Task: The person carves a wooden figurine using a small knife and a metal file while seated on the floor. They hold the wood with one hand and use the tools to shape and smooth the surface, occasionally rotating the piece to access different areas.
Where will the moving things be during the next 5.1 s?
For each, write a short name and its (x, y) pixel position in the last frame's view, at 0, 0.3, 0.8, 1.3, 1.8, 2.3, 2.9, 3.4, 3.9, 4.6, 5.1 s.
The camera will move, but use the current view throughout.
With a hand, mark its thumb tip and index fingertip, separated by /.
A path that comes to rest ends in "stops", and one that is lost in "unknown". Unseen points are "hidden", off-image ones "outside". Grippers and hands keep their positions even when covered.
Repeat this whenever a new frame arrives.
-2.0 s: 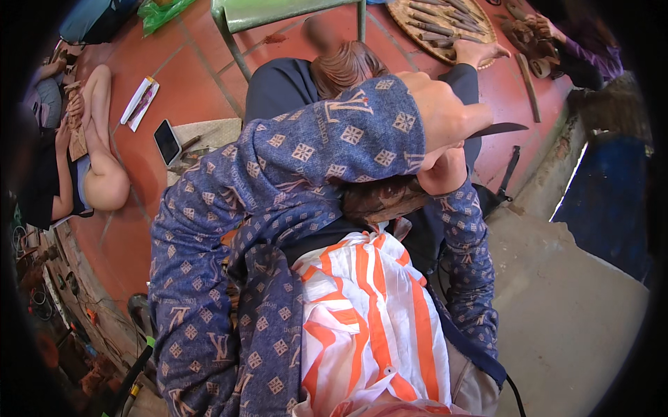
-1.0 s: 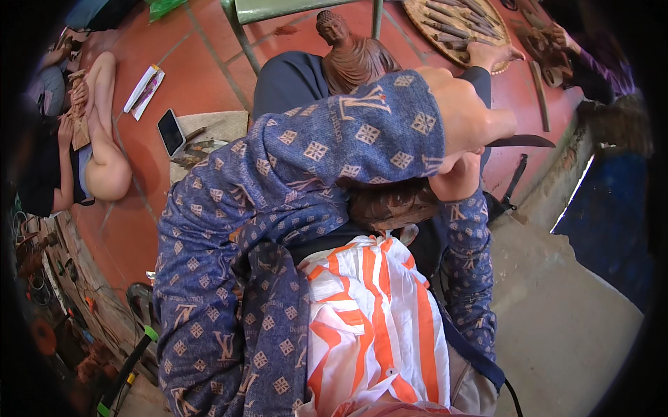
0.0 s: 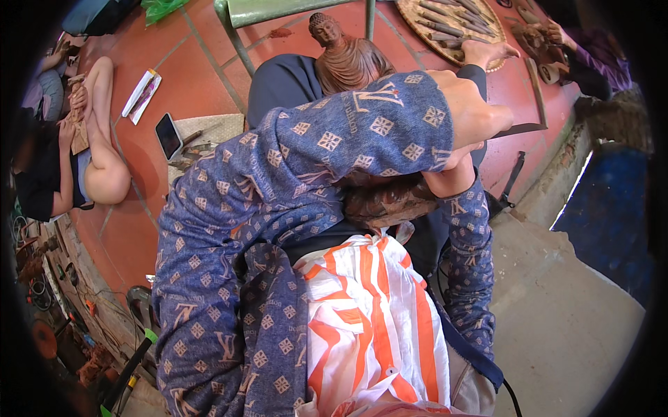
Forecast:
carved wooden Buddha statue: (357, 75) (356, 72) (358, 78) (357, 75) (361, 75) (359, 80) (373, 107) (377, 119) stops
small pointed carving knife: (514, 129) (512, 124) (529, 136) (524, 104) (519, 101) (522, 114) (519, 153) (539, 186) (555, 219) (552, 243) (548, 263)
left hand: (471, 141)/(482, 125) (466, 137)/(476, 119) (472, 137)/(489, 123) (481, 120)/(492, 103) (479, 119)/(490, 101) (478, 127)/(486, 112) (500, 192)/(509, 175) (525, 223)/(498, 201) (537, 205)/(514, 190) (535, 214)/(501, 195) (528, 233)/(489, 212)
right hand: (416, 159)/(418, 132) (419, 151)/(423, 133) (417, 152)/(422, 123) (416, 146)/(416, 129) (418, 149)/(418, 130) (416, 156)/(420, 121) (418, 153)/(424, 136) (400, 165)/(413, 164) (407, 163)/(413, 157) (399, 163)/(408, 162) (398, 169)/(408, 164)

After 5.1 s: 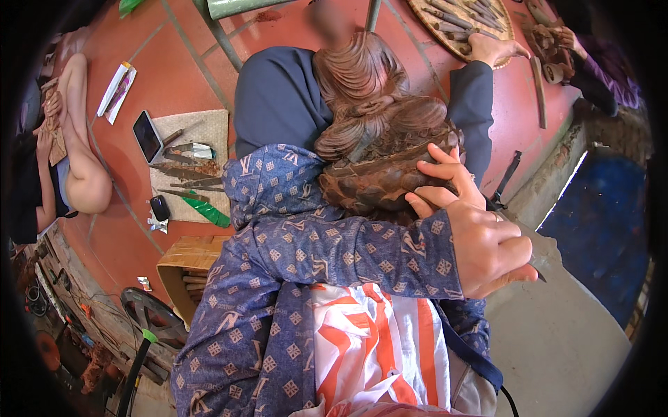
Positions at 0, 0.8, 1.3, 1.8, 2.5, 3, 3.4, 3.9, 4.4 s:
carved wooden Buddha statue: (382, 125) (370, 122) (413, 126) (391, 139) (385, 129) (385, 127) stops
small pointed carving knife: (539, 274) (551, 286) (505, 278) (184, 201) (184, 200) (201, 183) stops
left hand: (531, 282)/(500, 254) (523, 292)/(499, 259) (485, 270)/(483, 252) (166, 163)/(170, 162) (174, 192)/(168, 192) (203, 185)/(196, 191) (207, 196)/(201, 188) (182, 169)/(187, 169) (409, 224)/(397, 224)
right hand: (409, 190)/(420, 187) (415, 185)/(422, 178) (475, 201)/(486, 196) (474, 154)/(482, 143) (468, 147)/(478, 135) (469, 145)/(478, 133) (465, 145)/(476, 134) (479, 165)/(486, 152) (458, 243)/(444, 189)

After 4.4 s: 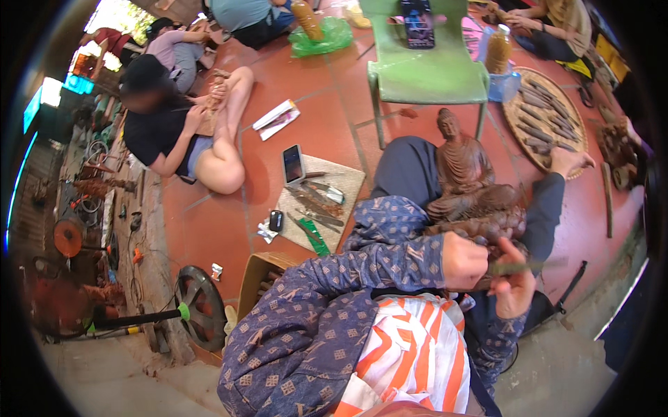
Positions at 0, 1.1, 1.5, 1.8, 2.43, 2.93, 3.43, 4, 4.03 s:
carved wooden Buddha statue: (475, 203) (480, 216) (477, 216) (479, 214) (475, 213) (476, 213) (476, 213) hidden hidden
long flat metal file: (517, 267) (541, 285) (538, 263) (538, 269) (531, 266) (550, 236) (545, 224) (531, 223) (537, 211)
left hand: (474, 271)/(466, 265) (455, 255)/(464, 218) (455, 255)/(467, 218) stops
right hand: (507, 277)/(503, 246) (511, 247)/(516, 239) (502, 240)/(507, 240) (492, 234)/(498, 233) (488, 233)/(494, 232) (497, 229)/(503, 229) (492, 224)/(497, 224) stops

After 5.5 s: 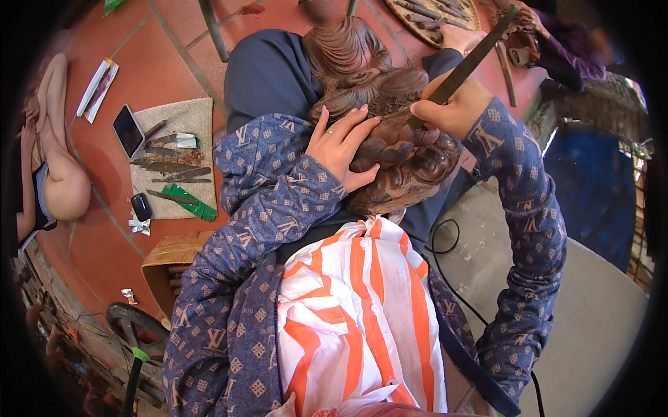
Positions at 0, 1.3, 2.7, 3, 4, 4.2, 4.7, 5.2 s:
carved wooden Buddha statue: (381, 106) hidden (391, 112) (425, 128) (383, 122) (382, 120) (379, 119) (400, 131)
long flat metal file: (466, 67) (459, 92) (542, 143) (453, 111) (369, 50) (374, 55) (379, 51) (427, 61)
right hand: (417, 108)/(422, 107) (405, 120)/(412, 112) (493, 149)/(489, 153) (432, 160)/(443, 151) (398, 124)/(403, 117) (398, 131)/(405, 122) (405, 109)/(412, 102) (426, 127)/(430, 116)

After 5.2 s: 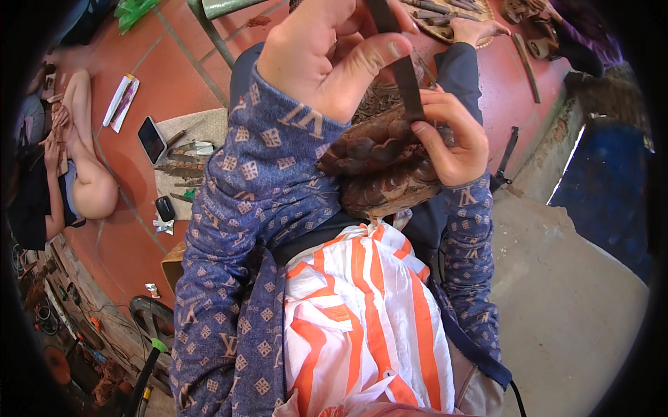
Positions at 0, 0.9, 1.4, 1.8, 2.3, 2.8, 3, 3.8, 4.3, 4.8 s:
long flat metal file: (397, 52) (392, 40) (395, 56) (406, 44) (408, 59) (408, 43) (409, 60) (390, 41) (387, 51) (385, 45)
left hand: (408, 35)/(397, 21) (411, 44)/(396, 34) (415, 50)/(403, 39) (427, 46)/(414, 31) (428, 56)/(417, 39) (429, 44)/(416, 28) (428, 57)/(418, 41) (414, 44)/(399, 31) (411, 59)/(397, 47) (409, 51)/(392, 38)
right hand: (417, 124)/(419, 112) (397, 124)/(405, 113) (398, 132)/(408, 125) (396, 127)/(411, 122) (399, 137)/(411, 133) (395, 127)/(408, 121) (399, 136)/(411, 128) (394, 129)/(402, 119) (391, 139)/(399, 130) (391, 130)/(400, 120)

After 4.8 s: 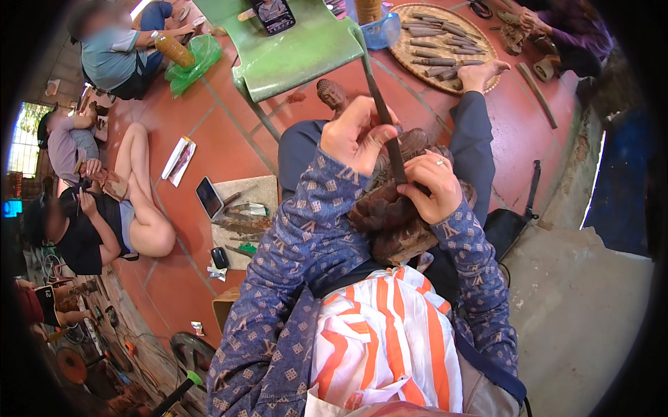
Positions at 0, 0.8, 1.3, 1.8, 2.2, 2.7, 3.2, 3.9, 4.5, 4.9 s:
carved wooden Buddha statue: (384, 188) (383, 185) (380, 186) (385, 186) (385, 190) (398, 174) (407, 173) (399, 193) stops
long flat metal file: (385, 123) (386, 123) (384, 131) (386, 114) (399, 125) (483, 98) (479, 113) (363, 126) (359, 112) (358, 122)
left hand: (396, 128)/(385, 119) (396, 121)/(383, 112) (395, 125)/(384, 116) (402, 115)/(389, 101) (409, 124)/(399, 112) (371, 87)/(377, 86) (403, 195)/(393, 145) (398, 140)/(394, 132) (390, 127)/(384, 118) (391, 137)/(386, 129)
right hand: (403, 189)/(409, 180) (403, 188)/(408, 179) (403, 189)/(410, 183) (402, 186)/(408, 178) (405, 188)/(413, 182) (461, 146)/(462, 141) (465, 165)/(461, 160) (405, 185)/(407, 169) (397, 177)/(403, 168) (401, 185)/(406, 173)

